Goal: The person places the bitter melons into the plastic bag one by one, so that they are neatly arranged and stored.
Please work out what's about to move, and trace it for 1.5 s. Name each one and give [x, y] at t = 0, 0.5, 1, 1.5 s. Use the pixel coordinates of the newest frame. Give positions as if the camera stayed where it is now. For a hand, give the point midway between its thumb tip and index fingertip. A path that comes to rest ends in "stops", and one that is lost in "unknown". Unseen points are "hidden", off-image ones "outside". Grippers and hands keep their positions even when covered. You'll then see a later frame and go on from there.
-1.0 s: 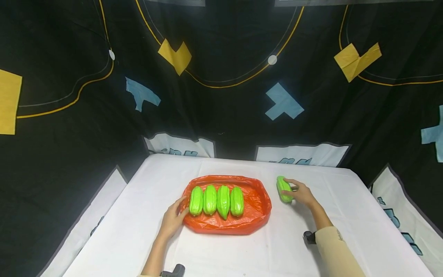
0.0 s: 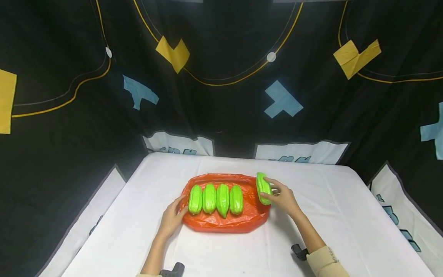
green bitter melon: [264, 189] [254, 198] [251, 201] [250, 202]
right hand: [256, 185] [246, 193] [243, 197] [243, 197]

